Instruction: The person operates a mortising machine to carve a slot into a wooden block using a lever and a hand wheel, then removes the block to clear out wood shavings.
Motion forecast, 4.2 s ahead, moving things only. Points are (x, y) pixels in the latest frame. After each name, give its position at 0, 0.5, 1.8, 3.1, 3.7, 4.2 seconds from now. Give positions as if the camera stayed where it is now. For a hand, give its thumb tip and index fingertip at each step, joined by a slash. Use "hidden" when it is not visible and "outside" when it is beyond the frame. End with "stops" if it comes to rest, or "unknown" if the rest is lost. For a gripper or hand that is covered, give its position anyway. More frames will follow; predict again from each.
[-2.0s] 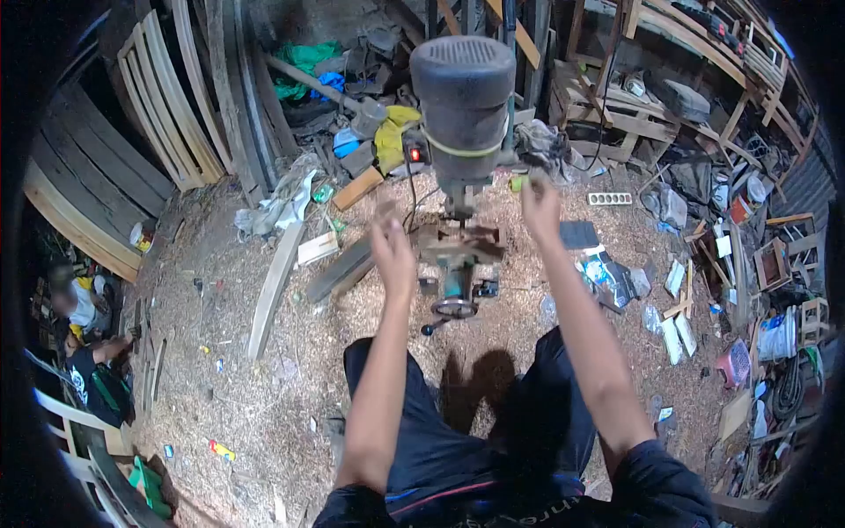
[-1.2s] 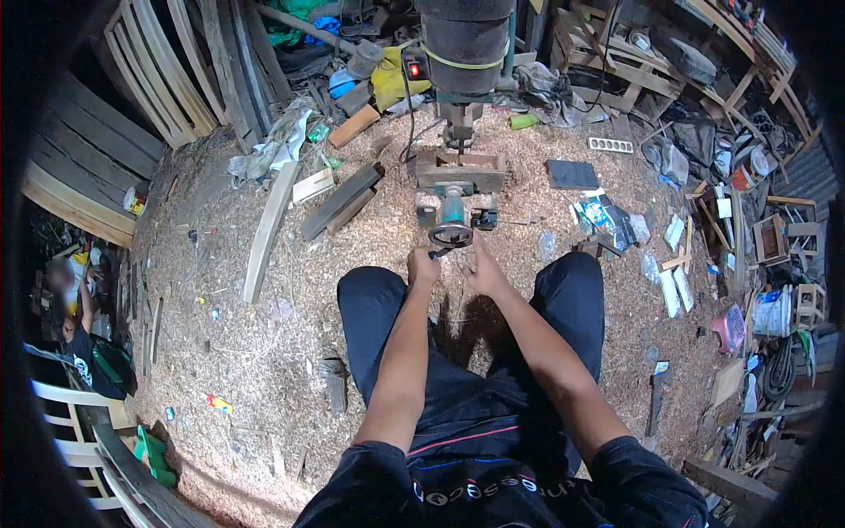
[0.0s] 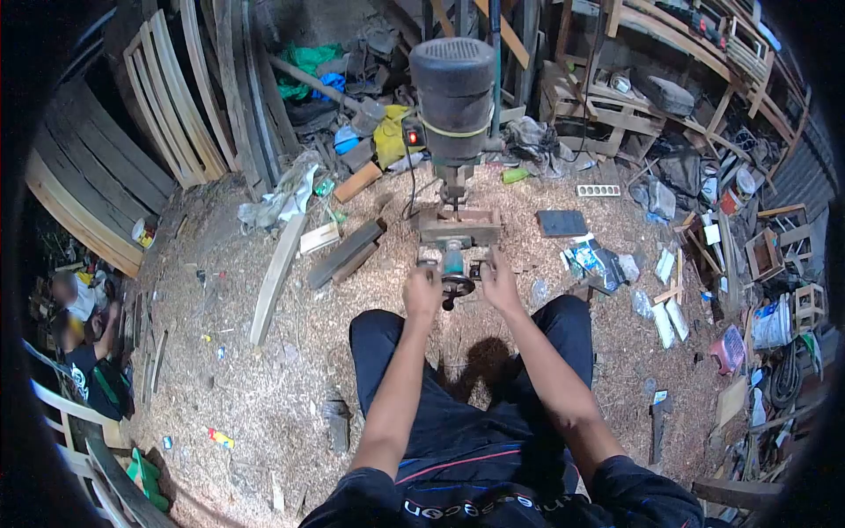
teal feed lever with black grip: (496, 53) (496, 48) (510, 77) (520, 102) (522, 121) (528, 145)
left hand: (437, 272)/(435, 272) (455, 24)/(440, 18) (450, 43)/(446, 47) (446, 47)/(445, 49) (446, 51)/(447, 53) (446, 51)/(447, 58)
right hand: (485, 265)/(491, 245) (509, 15)/(518, 17) outside/(509, 12) (537, 46)/(520, 55) (537, 76)/(523, 89) (541, 115)/(529, 132)

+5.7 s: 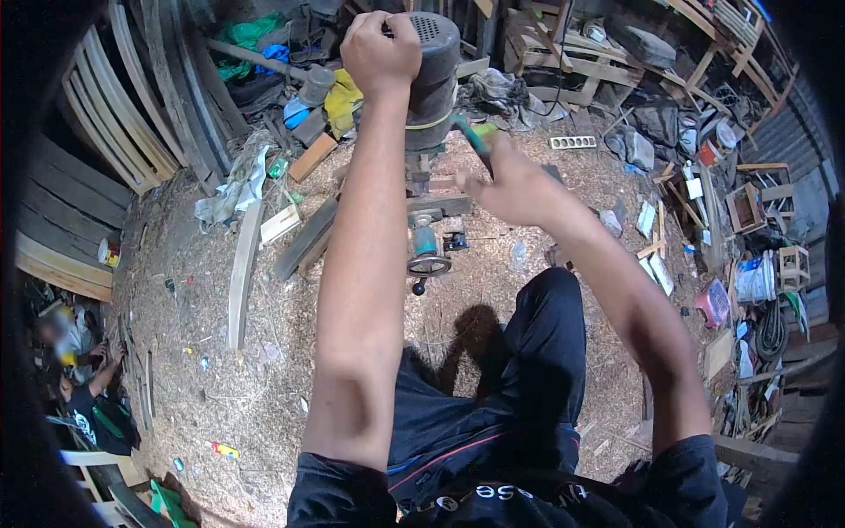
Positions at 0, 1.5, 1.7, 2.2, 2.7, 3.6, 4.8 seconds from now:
teal feed lever with black grip: (478, 147) (474, 201) (474, 200) (483, 203) (507, 72) outside (460, 51)
left hand: (396, 16)/(397, 18) (398, 32)/(405, 33) (401, 35)/(407, 35) (402, 31)/(398, 33) outside/(394, 4) outside (424, 285)/(419, 280)
right hand: (464, 164)/(488, 151) (476, 274)/(488, 243) (472, 272)/(485, 240) (481, 265)/(491, 234) (502, 0)/(488, 18) outside (444, 281)/(447, 250)

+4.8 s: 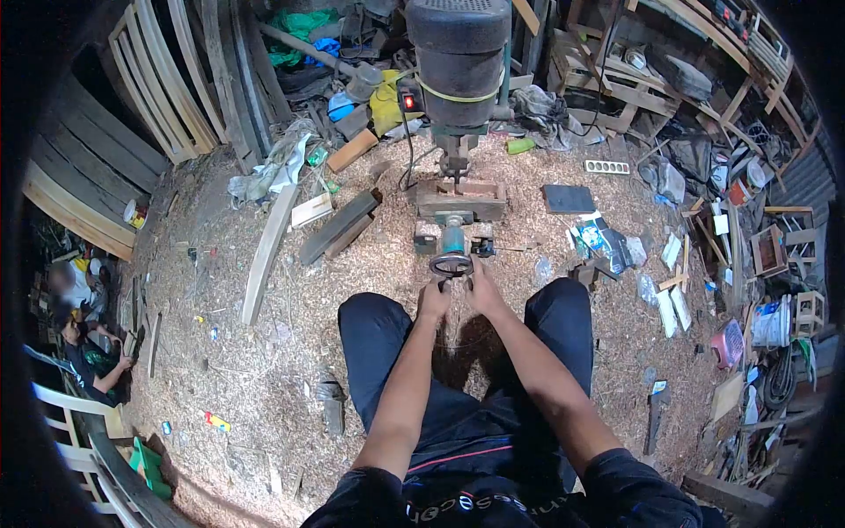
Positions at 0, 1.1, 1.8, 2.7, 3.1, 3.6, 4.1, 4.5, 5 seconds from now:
teal feed lever with black grip: (507, 53) (507, 53) (507, 53) (508, 10) (514, 20) (521, 45) (523, 52) (529, 60) (533, 75)
short lever with black ball knob: (441, 286) (447, 288) (464, 284) stops
left hand: (447, 284)/(443, 279) (427, 265)/(454, 279) (431, 247)/(432, 260) outside outside (456, 11)/(462, 9) (455, 13)/(462, 14) (454, 19)/(463, 16) (455, 21)/(462, 22)
right hand: (468, 282)/(475, 251) (452, 285)/(473, 253) (472, 264)/(486, 235) outside outside outside outside outside/(542, 6) (566, 30)/(545, 41)

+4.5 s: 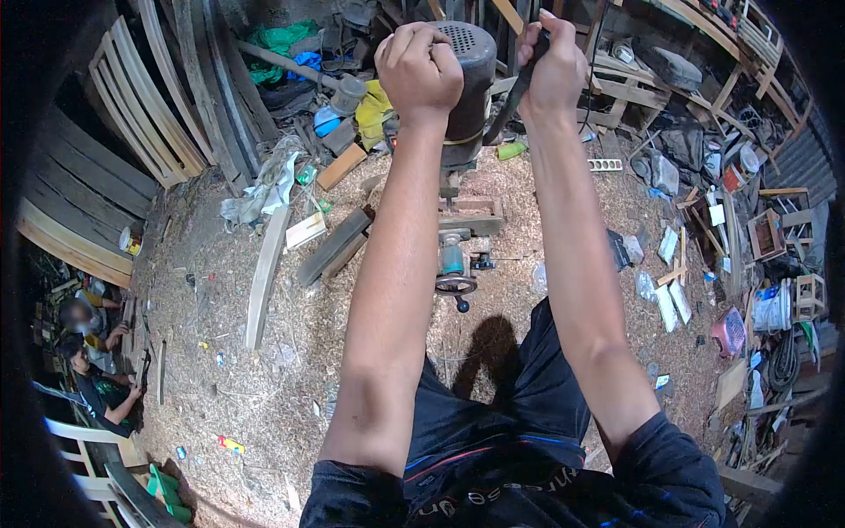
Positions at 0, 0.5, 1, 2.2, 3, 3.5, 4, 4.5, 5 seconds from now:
teal feed lever with black grip: (519, 86) (524, 108) (532, 145) (529, 81) (498, 41) (498, 39) (498, 39) (498, 39) (499, 12)
left hand: (435, 46)/(445, 40) (436, 48)/(444, 47) (436, 55)/(446, 48) (432, 42)/(443, 40) (406, 50)/(388, 27) (432, 274)/(423, 262) (465, 310)/(430, 268) (468, 309)/(431, 267) (418, 21)/outside
right hand: (560, 16)/(531, 25) (560, 56)/(537, 70) (563, 139)/(547, 149) (569, 42)/(530, 31) (503, 55)/(506, 44) (475, 286)/(493, 264) (477, 301)/(474, 271) (525, 46)/(529, 37) outside

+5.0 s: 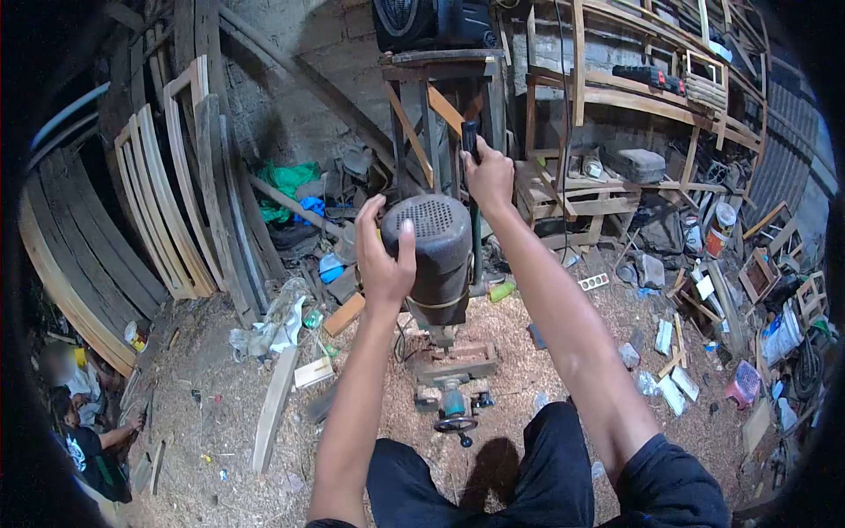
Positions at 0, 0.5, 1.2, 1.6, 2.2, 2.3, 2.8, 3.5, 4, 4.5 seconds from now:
teal feed lever with black grip: (473, 185) (471, 239) (471, 239) (471, 239) (471, 239) (471, 239) (471, 239) (470, 192) (481, 210) (491, 228)
left hand: (406, 224)/(381, 198) (379, 290)/(370, 275) (464, 441)/(439, 414) (458, 438)/(437, 412) (476, 439)/(476, 431) (481, 438)/(482, 434) (452, 414)/(451, 406) (407, 185)/(402, 177) (407, 199)/(404, 202) (402, 212)/(404, 216)
right hand: (467, 154)/(476, 140) (480, 214)/(488, 203) (479, 432)/(481, 412) (479, 435)/(482, 417) (483, 434)/(482, 421) (486, 431)/(486, 419) (488, 403)/(490, 387) (451, 144)/(482, 120) (488, 132)/(470, 167) (510, 165)/(484, 179)

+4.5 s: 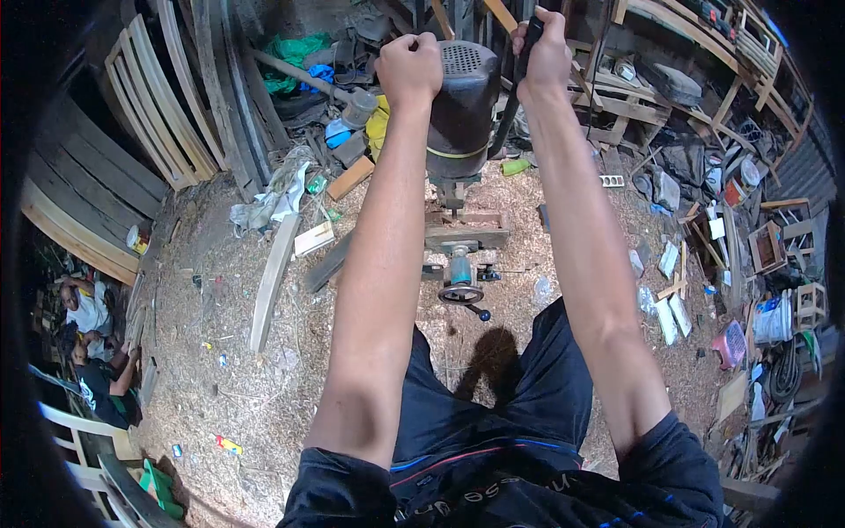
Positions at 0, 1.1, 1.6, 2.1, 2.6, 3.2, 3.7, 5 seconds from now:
teal feed lever with black grip: (518, 82) (529, 119) (520, 177) (521, 164) (514, 89) (520, 206) (510, 221) (503, 85)
left hand: (425, 37)/(426, 46) (441, 60)/(442, 61) (440, 67)/(444, 68) (441, 64)/(440, 65) (440, 51)/(440, 52) (437, 71)/(440, 72) (444, 79)/(444, 79) (440, 49)/(442, 49)
right hand: (549, 12)/(518, 23) (547, 75)/(530, 101) (548, 191)/(540, 211) (551, 151)/(537, 177) (537, 3)/(514, 21) (541, 243)/(532, 250) (521, 293)/(518, 300) (525, 2)/(524, 2)

